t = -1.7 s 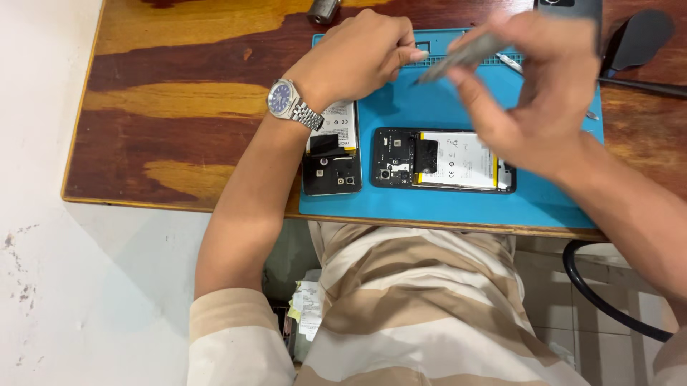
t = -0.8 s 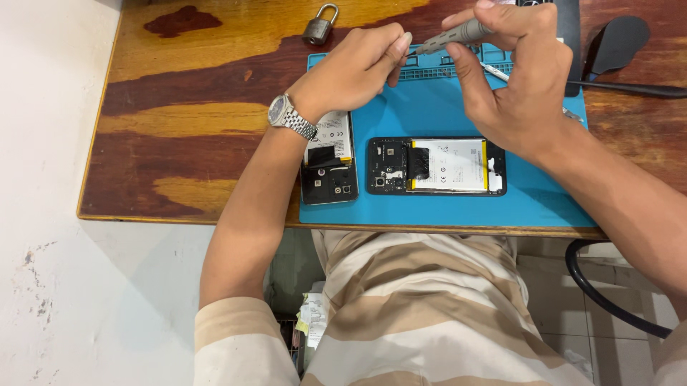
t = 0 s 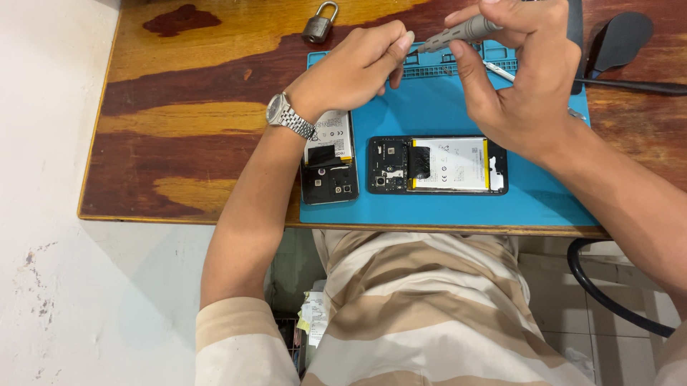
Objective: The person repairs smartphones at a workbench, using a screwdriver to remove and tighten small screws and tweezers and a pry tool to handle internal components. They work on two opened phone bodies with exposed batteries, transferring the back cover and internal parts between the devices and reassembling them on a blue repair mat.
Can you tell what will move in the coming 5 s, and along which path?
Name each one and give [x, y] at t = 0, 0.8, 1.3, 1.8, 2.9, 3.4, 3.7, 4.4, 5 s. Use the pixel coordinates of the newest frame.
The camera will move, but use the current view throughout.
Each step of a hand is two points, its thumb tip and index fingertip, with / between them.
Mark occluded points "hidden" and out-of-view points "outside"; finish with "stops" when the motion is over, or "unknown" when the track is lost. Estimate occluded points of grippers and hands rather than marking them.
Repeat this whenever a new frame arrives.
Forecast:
silver precision screwdriver: [455, 35] [451, 52] [441, 58] [434, 55] [359, 133] [347, 134] [341, 134] [331, 140] [321, 150]
left hand: [408, 38]/[400, 60] [405, 52]/[397, 73] [401, 57]/[395, 77] [399, 52]/[393, 74] [359, 61]/[347, 86] [358, 64]/[341, 87] [355, 68]/[335, 86] [357, 72]/[331, 88] [356, 77]/[328, 93]
right hand: [461, 35]/[494, 9] [454, 52]/[485, 30] [444, 60]/[477, 39] [438, 56]/[468, 34] [362, 144]/[365, 111] [354, 146]/[347, 112] [349, 147]/[338, 110] [342, 163]/[327, 127] [332, 168]/[315, 135]

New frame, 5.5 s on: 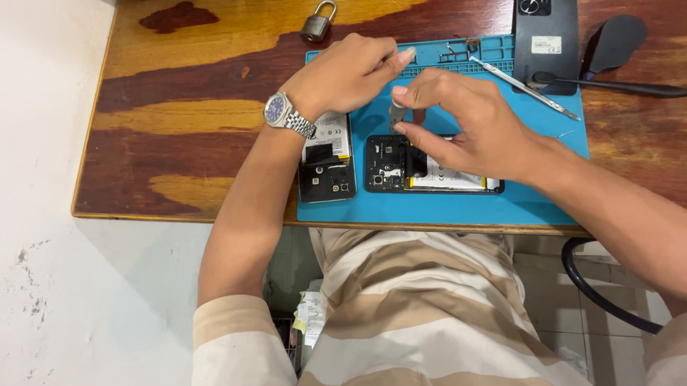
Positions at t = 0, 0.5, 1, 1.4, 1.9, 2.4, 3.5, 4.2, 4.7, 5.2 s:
silver precision screwdriver: [397, 113] [437, 106] [460, 77] [465, 54] stops
black phone back cover: [546, 42] [546, 42] [546, 42] [545, 30] [544, 14] outside [431, 151] [425, 146] [419, 112] [431, 90]
opened phone with black frame: [434, 165] [434, 165] [434, 165] [434, 165] [434, 165] [434, 165] hidden [432, 152] [422, 121] hidden
opened phone with silver-edged frame: [326, 146] [326, 146] [326, 146] [326, 146] [326, 146] [326, 146] [326, 146] [317, 132] [306, 178] [372, 179]
left hand: [411, 58]/[379, 73] [424, 53]/[396, 69] [364, 47]/[335, 62] [371, 61]/[330, 75] [365, 49]/[324, 74] [364, 39]/[336, 58] [387, 29]/[365, 31] [360, 176]/[296, 154] [291, 231]/[268, 166] [335, 224]/[335, 177]
right hand: [401, 130]/[405, 102] [415, 126]/[422, 92] [447, 90]/[427, 58] [483, 36]/[494, 3] [506, 10]/outside outside [423, 194]/[393, 149] [418, 178]/[399, 109] [409, 142]/[419, 93] [435, 131]/[411, 68]

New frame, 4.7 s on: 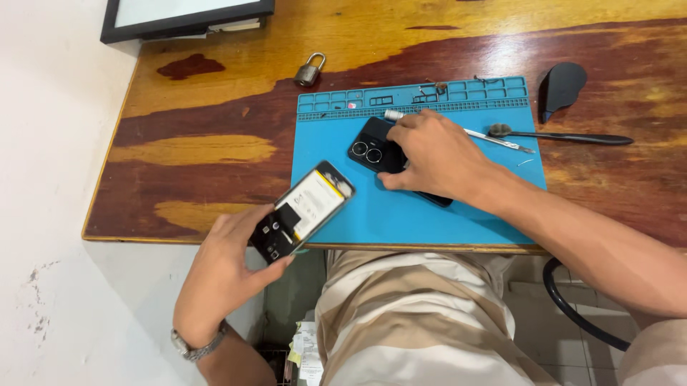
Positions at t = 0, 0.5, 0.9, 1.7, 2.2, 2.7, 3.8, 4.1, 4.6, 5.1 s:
black phone back cover: [395, 157] [400, 141] [400, 141] [400, 141] [400, 141] [400, 141] [400, 141] [400, 141] [402, 136] [373, 118]
opened phone with black frame: [399, 163] hidden hidden hidden hidden hidden hidden hidden hidden [412, 136]
opened phone with silver-edged frame: [302, 212] [357, 212] [400, 195] [403, 187] stops
black-handled cleaning brush: [559, 136] [559, 136] [554, 132] [502, 161] [505, 159] [502, 167] [482, 171] [507, 106] [488, 109] [453, 99]
left hand: [288, 258]/[270, 203] [325, 251]/[325, 211] [376, 224]/[385, 203] [417, 219]/[369, 153] [415, 222]/[375, 158] [415, 219]/[377, 158] [411, 217]/[374, 157] [408, 215]/[376, 161] [382, 184]/[371, 118] [348, 143]/[342, 100]
right hand: [387, 181]/[394, 141] [405, 174]/[383, 125] [557, 152]/[562, 122] [498, 160]/[505, 168] [509, 163]/[509, 167] [507, 171]/[513, 173] [477, 166]/[494, 169] [511, 111]/[512, 100] [477, 122]/[478, 99] [429, 115]/[428, 101]

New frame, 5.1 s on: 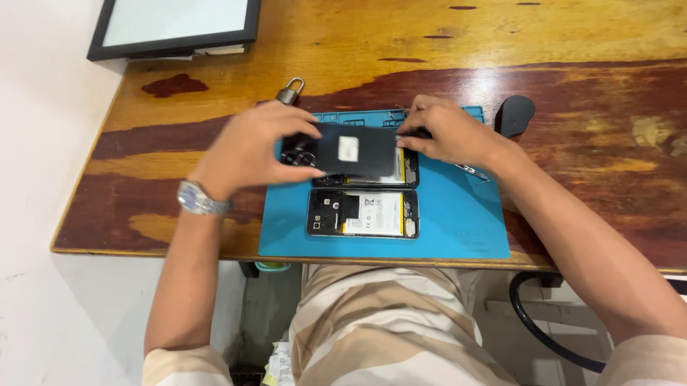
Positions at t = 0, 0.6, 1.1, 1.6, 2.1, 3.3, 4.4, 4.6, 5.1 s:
silver precision screwdriver: [385, 142] [382, 141] [413, 93] [409, 95] [407, 107] [425, 114] [418, 120] [426, 122] [414, 130]
black phone back cover: [341, 149] [343, 109] [361, 129] [373, 122] stops
black-handled cleaning brush: [421, 133] [430, 136] [439, 139] stops
left hand: [319, 171]/[315, 131] [344, 131]/[335, 98] [359, 149]/[352, 117] [371, 164]/[368, 133] [381, 163]/[376, 140] [418, 142]/[406, 130] [427, 155]/[392, 148] [419, 155]/[380, 156] [415, 161]/[395, 141]
right hand: [399, 146]/[399, 133] [401, 148]/[393, 134] [421, 121]/[415, 72] [414, 124]/[412, 60] [405, 130]/[415, 81] [421, 121]/[439, 102] [422, 107]/[441, 103] [424, 105]/[441, 105] [417, 116]/[404, 88]

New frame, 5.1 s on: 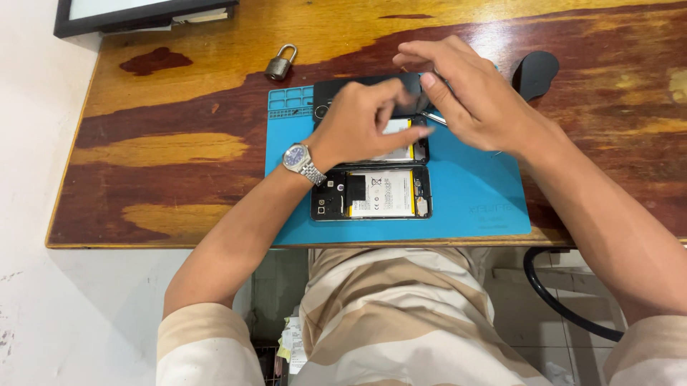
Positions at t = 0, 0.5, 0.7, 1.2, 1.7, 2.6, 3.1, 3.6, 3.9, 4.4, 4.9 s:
silver precision screwdriver: [426, 96] [425, 98] [430, 92] [424, 89] [424, 86] [441, 75] [436, 79] [436, 79] [437, 76] [442, 50] [431, 57]
left hand: [423, 133]/[399, 111] [416, 118]/[384, 114] [381, 68]/[417, 74] [340, 29]/[393, 85] [400, 94]/[371, 116] [413, 119]/[406, 113] [403, 133]/[398, 128] [404, 140]/[401, 132] [409, 128]/[399, 122] [396, 81]/[391, 90] [382, 61]/[383, 81]
right hand: [425, 79]/[408, 45] [425, 75]/[411, 43] [426, 73]/[419, 37] [412, 89]/[418, 61] [430, 67]/[422, 53] [451, 42]/[443, 35] [445, 50]/[436, 39] [443, 52]/[435, 40] [442, 49]/[441, 36] [462, 36]/[474, 27] [453, 47]/[464, 37]

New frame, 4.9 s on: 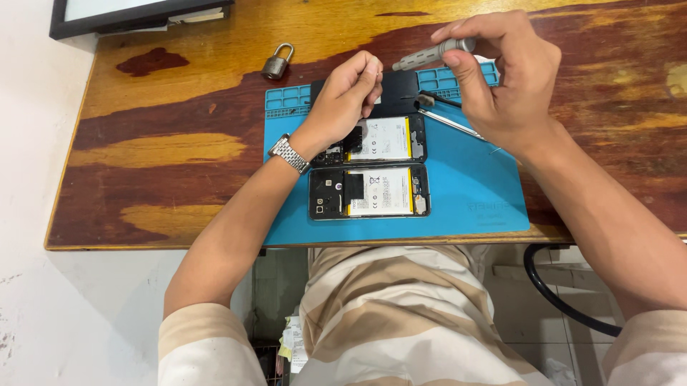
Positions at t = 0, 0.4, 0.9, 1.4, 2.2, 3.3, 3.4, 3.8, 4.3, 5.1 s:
left hand: [381, 60]/[381, 81] [382, 62]/[383, 84] [383, 63]/[384, 85] [381, 63]/[383, 86] [384, 66]/[383, 90] [389, 74]/[389, 89] [392, 75]/[389, 91] [393, 75]/[392, 90] [389, 69]/[391, 88] [391, 69]/[392, 88]
right hand: [451, 46]/[463, 35] [446, 50]/[457, 39] [444, 49]/[456, 39] [442, 48]/[453, 38] [444, 48]/[456, 40] [454, 43]/[468, 35] [456, 40]/[471, 34] [435, 58]/[465, 35] [443, 53]/[468, 33] [444, 51]/[470, 35]

